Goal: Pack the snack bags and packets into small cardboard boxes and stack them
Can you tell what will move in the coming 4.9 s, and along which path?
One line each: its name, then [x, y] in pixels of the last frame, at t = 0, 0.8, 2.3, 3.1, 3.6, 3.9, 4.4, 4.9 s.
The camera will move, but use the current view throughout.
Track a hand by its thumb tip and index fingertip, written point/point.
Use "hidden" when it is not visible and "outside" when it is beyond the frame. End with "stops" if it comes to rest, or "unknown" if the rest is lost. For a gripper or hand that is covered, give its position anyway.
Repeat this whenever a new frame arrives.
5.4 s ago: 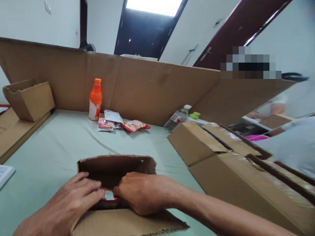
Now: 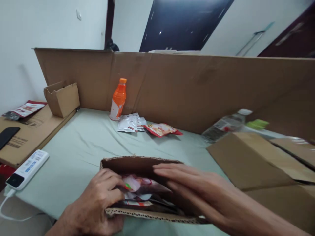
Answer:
small cardboard box with tape: [148, 191] [128, 175] [227, 144] [229, 146] [192, 187] [165, 201] [166, 195] [163, 193]
left hand: [113, 215]/[126, 207] [117, 173]/[107, 152] [127, 199]/[138, 192] [126, 179]/[132, 173] [127, 185]/[121, 154] [129, 199]/[119, 159] [132, 205]/[144, 184] [135, 189]/[138, 164]
right hand: [170, 184]/[149, 174] [172, 203]/[177, 152] [192, 152]/[196, 147] [244, 146]/[253, 139] [248, 220]/[244, 219] outside/[281, 221] outside/[231, 219] outside/[196, 191]

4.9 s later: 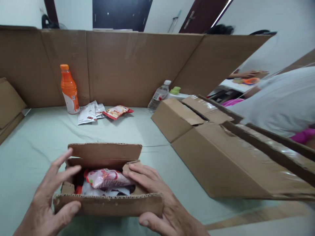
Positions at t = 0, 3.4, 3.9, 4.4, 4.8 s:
small cardboard box with tape: [108, 184] [155, 121] stops
small cardboard box with torn flaps: [10, 104] [94, 171] [86, 167] [93, 169] [92, 166]
red and orange snack bag: [117, 112] [117, 112] [117, 112] [118, 115] [104, 107]
left hand: [76, 196]/[77, 167] [46, 208]/[35, 185] unknown
right hand: [140, 221]/[128, 173] [122, 153]/[109, 156] [110, 139]/[110, 141] [117, 111]/[118, 111] [103, 125]/[102, 138]

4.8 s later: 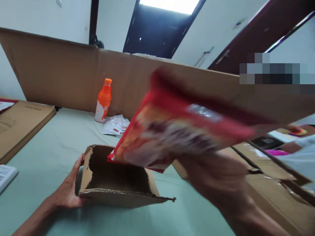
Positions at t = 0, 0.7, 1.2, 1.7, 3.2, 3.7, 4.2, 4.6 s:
small cardboard box with torn flaps: [121, 178] [121, 182] [121, 183] [127, 189] [127, 183] [137, 196] [132, 191] [128, 189]
red and orange snack bag: [177, 128] [119, 170] [116, 176] [115, 184] [136, 197] stops
white packet with brown squares: [113, 125] [113, 125] [113, 125] [113, 125] [243, 144] [135, 174] [111, 176] [131, 182]
left hand: [90, 201]/[81, 155] [91, 204]/[84, 156] [92, 207]/[88, 160] [91, 210]/[87, 161] [127, 205]/[129, 183] [130, 224]/[148, 217] [110, 226]/[121, 215] [118, 213]/[116, 209]
right hand: [177, 147]/[174, 160] [145, 178]/[143, 184] [131, 185]/[134, 192] [127, 184]/[121, 184] [229, 163]/[225, 160] [156, 180]/[151, 188] [124, 189]/[114, 188] [146, 151]/[135, 152]

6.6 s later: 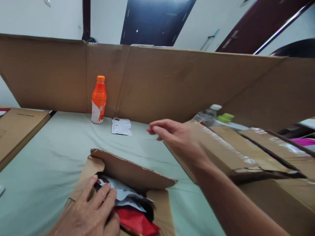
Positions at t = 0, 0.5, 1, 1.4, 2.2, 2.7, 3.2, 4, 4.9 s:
small cardboard box with torn flaps: [125, 197] [128, 191] [129, 222] [127, 220] [124, 219] [124, 209] [115, 203] outside outside
white packet with brown squares: [122, 127] [121, 128] [119, 147] [117, 179] [135, 202] hidden hidden hidden hidden
left hand: [114, 219]/[112, 216] [112, 212]/[114, 207] outside/[113, 231] outside/[115, 229] [71, 214]/[81, 182] [87, 190]/[91, 165] [85, 185]/[95, 177] [125, 221]/[137, 205] [117, 200]/[125, 192]
right hand: [150, 129]/[146, 131] [121, 125]/[122, 124] unknown

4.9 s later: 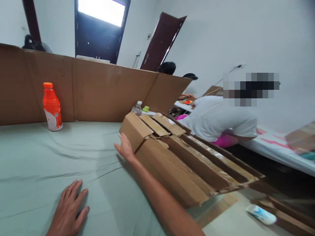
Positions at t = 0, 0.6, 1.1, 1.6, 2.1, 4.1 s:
left hand: [81, 204]/[88, 192] [89, 205]/[88, 189] outside outside outside outside
right hand: [115, 145]/[115, 138] [121, 197]/[116, 186] [101, 141]/[99, 141] [118, 148]/[109, 142] [121, 150]/[113, 143] [123, 154]/[114, 144]

